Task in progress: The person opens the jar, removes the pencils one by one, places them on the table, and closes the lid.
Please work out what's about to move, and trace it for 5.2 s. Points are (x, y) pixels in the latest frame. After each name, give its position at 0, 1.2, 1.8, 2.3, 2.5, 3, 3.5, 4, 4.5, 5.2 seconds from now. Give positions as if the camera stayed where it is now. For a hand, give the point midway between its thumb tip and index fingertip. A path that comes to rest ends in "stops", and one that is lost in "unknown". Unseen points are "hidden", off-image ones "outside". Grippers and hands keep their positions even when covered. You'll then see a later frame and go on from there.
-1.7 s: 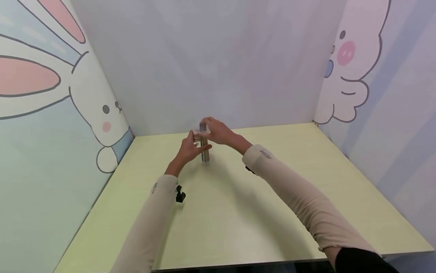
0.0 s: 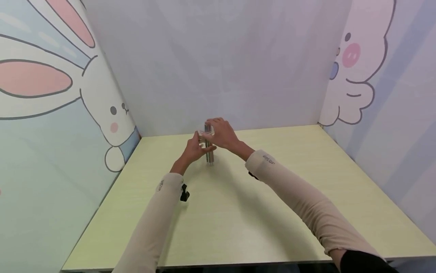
translucent round jar lid: (206, 128) (207, 128) (207, 128) (208, 128) (207, 128) (207, 127) (210, 123) (225, 125) (227, 145) (225, 159)
right hand: (203, 129) (205, 128) (205, 129) (205, 128) (204, 127) (202, 126) (206, 122) (223, 125) (225, 146) (224, 160)

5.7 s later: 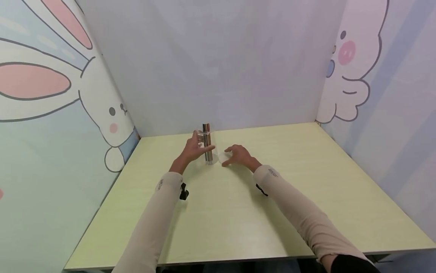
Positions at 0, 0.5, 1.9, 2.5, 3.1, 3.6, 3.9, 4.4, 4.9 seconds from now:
right hand: (224, 159) (224, 159) (224, 157) (223, 138) (218, 120) (208, 123) (206, 125) stops

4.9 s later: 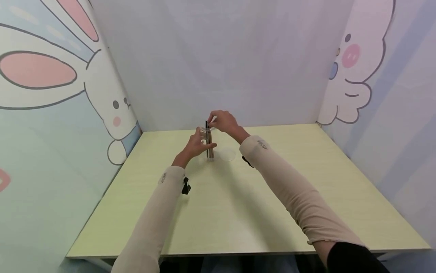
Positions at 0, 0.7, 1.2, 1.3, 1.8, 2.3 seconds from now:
red pencil: (212, 140) (211, 138) (212, 122) (211, 120) (213, 105) (222, 105)
right hand: (208, 123) (209, 118) (210, 99) (210, 96) (213, 78) (220, 75)

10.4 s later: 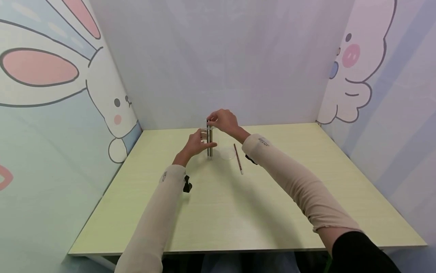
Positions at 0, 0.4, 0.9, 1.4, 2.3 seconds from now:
dark blue pencil: (208, 139) (209, 139) (209, 139) (209, 137) (212, 116)
right hand: (206, 121) (208, 122) (206, 122) (205, 117) (208, 92)

